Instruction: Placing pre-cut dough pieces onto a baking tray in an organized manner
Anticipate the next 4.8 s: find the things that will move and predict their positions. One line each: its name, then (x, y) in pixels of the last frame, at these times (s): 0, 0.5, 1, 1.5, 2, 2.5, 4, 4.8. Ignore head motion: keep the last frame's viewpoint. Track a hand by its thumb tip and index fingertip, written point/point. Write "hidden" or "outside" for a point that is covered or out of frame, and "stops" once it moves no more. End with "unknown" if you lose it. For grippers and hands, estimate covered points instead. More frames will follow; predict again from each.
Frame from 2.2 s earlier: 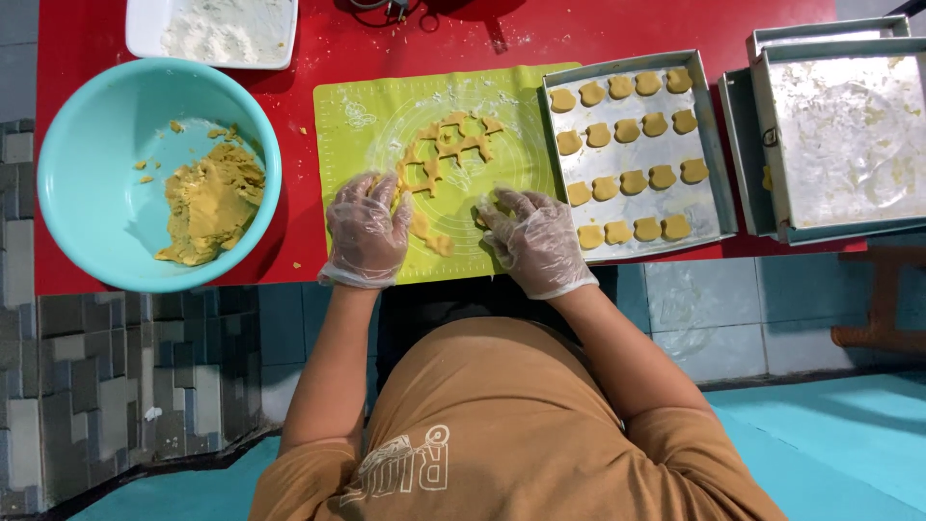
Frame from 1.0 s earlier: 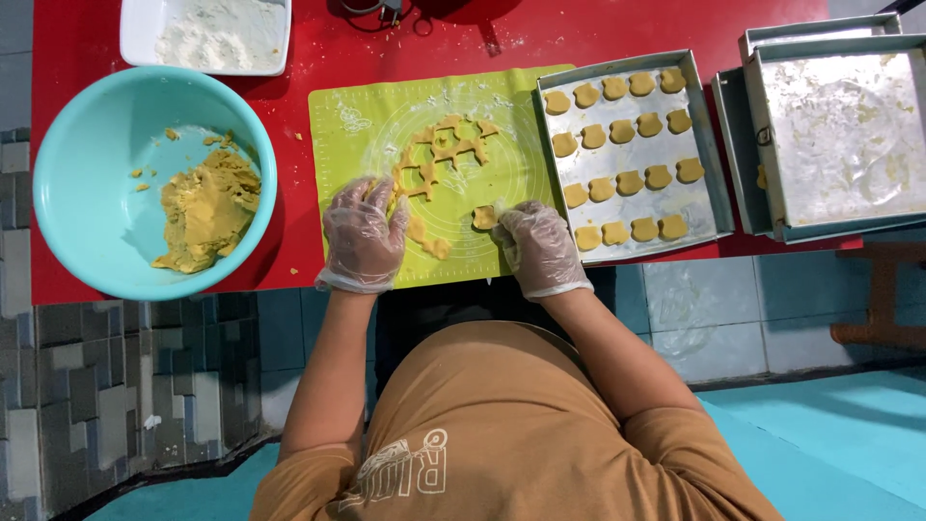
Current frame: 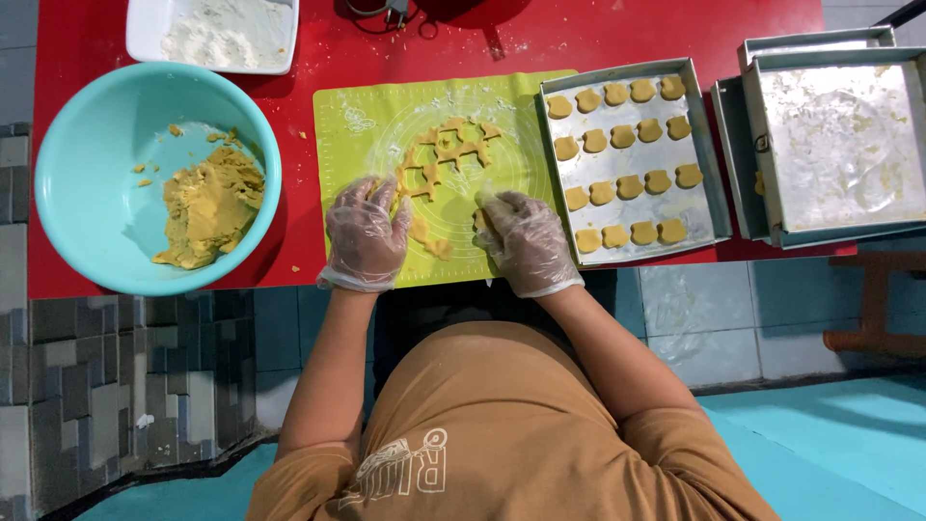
left hand: (409, 202)/(396, 180) (409, 202)/(396, 180) (409, 201)/(396, 180) (409, 202)/(396, 179) (408, 199)/(396, 179) (408, 200)/(396, 181) (407, 201)/(394, 172) (454, 205)/(462, 198)
right hand: (481, 234)/(483, 206) (479, 239)/(475, 226) (483, 233)/(478, 223) (486, 236)/(479, 216) (475, 241)/(472, 209) (477, 256)/(494, 191) (472, 236)/(468, 214) (469, 224)/(471, 194)

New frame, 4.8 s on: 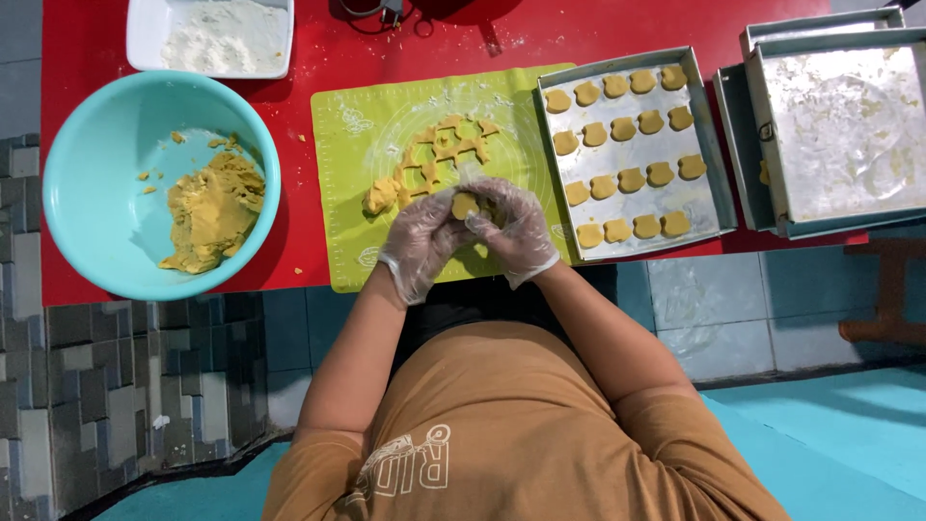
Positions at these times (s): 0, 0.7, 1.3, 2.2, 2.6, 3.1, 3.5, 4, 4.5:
bear-shaped dough piece: (464, 205) (463, 215) (463, 216) (491, 215) (681, 189) (689, 197) (695, 204) (702, 211) (702, 211)
left hand: (451, 199)/(458, 192) (450, 200)/(455, 194) (452, 200)/(456, 193) (456, 218)/(459, 209) (438, 203)/(446, 214) stops
right hand: (466, 217)/(467, 188) (453, 232)/(461, 195) (452, 230)/(461, 197) (469, 228)/(486, 193) (664, 193)/(671, 157) (694, 207)/(697, 199) (694, 207)/(692, 207) (714, 205)/(712, 213) (653, 262)/(668, 247)

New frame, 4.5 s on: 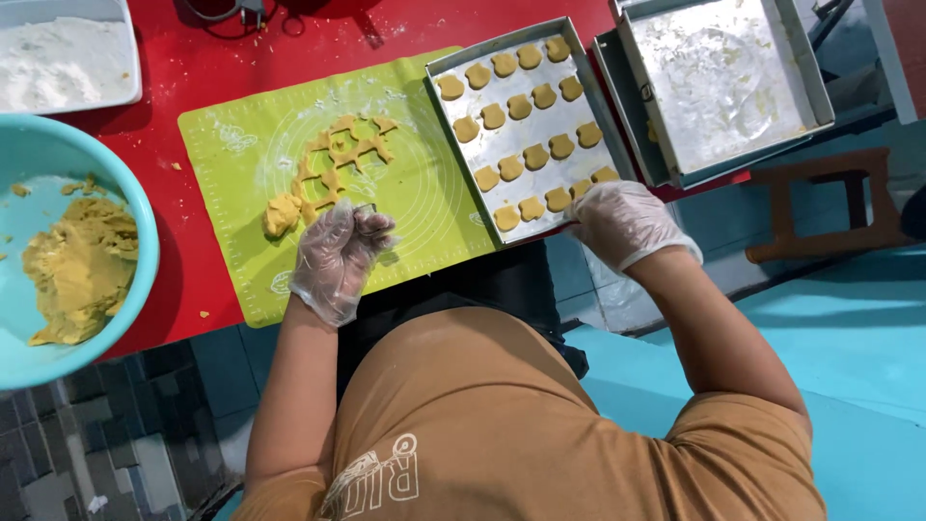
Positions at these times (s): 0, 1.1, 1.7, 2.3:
bear-shaped dough piece: (605, 177) (545, 228) (496, 224) (617, 93)
metal baking tray with rows of cookies: (531, 133) (455, 173) (405, 144) outside
left hand: (344, 214)/(355, 216) (428, 231)/(431, 212) (370, 179)/(368, 170) (323, 204)/(357, 189)
right hand: (568, 234)/(580, 217) (495, 278)/(504, 277) (514, 221)/(507, 225) (622, 82)/(608, 58)

